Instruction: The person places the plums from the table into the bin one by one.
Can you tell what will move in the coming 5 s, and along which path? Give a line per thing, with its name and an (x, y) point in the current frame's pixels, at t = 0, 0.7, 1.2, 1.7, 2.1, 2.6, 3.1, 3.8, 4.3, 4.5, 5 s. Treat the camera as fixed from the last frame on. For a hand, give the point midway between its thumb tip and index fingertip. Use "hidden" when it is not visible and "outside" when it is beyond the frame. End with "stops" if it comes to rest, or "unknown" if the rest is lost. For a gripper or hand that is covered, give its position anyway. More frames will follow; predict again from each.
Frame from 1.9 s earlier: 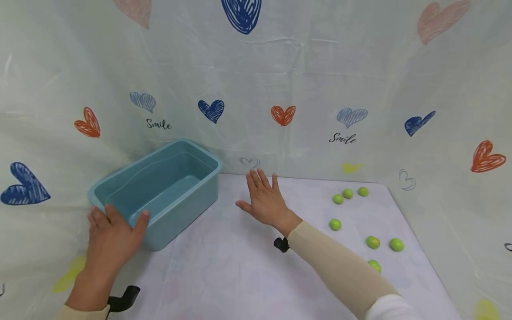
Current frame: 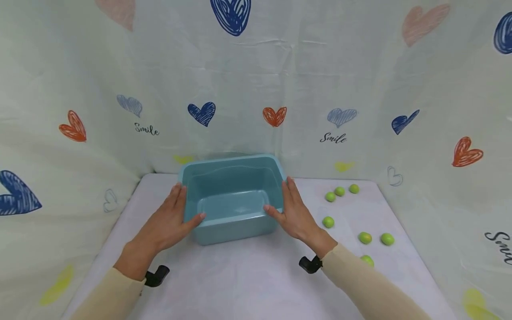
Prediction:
teal plastic bin: (234, 200) (248, 214) stops
green plum: (367, 260) (367, 260) (367, 260) (367, 260) (367, 260) (367, 260) (367, 260) (367, 260) (366, 259) (366, 258) (362, 251)
left hand: (189, 201) (204, 219) (199, 218) (200, 219) (201, 220) (197, 221) (196, 220) unknown
right hand: (273, 195) (292, 217) (289, 214) (290, 215) (290, 215) (285, 216) (302, 215) (371, 260) (369, 263) (368, 264) (363, 255)

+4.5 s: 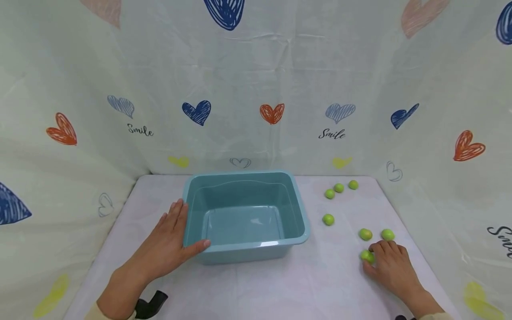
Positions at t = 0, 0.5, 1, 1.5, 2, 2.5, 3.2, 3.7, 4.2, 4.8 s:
green plum: (368, 257) (363, 249) (345, 221) (301, 192) (267, 205) (263, 211) (258, 212) stops
right hand: (369, 261) (364, 253) (347, 223) (303, 194) (267, 206) (261, 213) (256, 215) stops

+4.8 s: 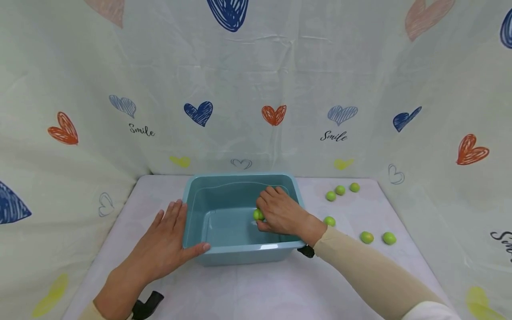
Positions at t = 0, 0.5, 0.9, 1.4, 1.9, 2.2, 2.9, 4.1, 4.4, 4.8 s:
green plum: (258, 214) (259, 215) (258, 221) (258, 233) stops
green plum: (389, 238) (389, 238) (389, 238) (389, 238) (389, 238) (389, 238) hidden (389, 236) (385, 224) (370, 214)
right hand: (257, 217) (257, 217) (257, 217) (257, 216) (273, 203) (311, 192) (387, 224) (395, 241) (390, 230) (374, 219)

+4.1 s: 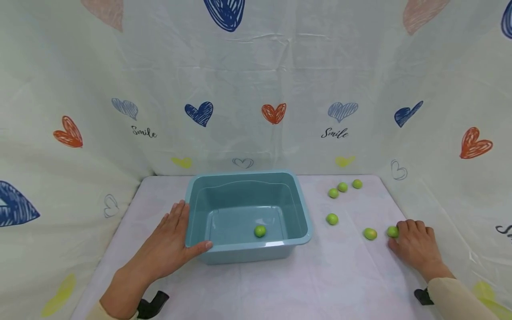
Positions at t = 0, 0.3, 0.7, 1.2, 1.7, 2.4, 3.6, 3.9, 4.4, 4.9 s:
green plum: (393, 232) (388, 220) (373, 211) (339, 192) (290, 187) (267, 204) (266, 207) (272, 211) (283, 236) (283, 236)
right hand: (399, 238) (393, 226) (377, 215) (343, 196) (293, 191) (270, 207) (268, 209) (268, 209) (268, 209) (277, 201)

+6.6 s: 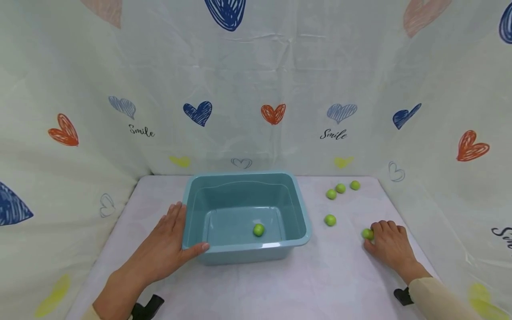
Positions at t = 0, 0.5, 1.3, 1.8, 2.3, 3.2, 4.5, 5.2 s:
green plum: (368, 234) (369, 231) (363, 221) (348, 205) (317, 189) (268, 201) stops
right hand: (372, 237) (373, 237) (368, 226) (353, 211) (321, 194) (271, 204) (270, 209) (270, 209)

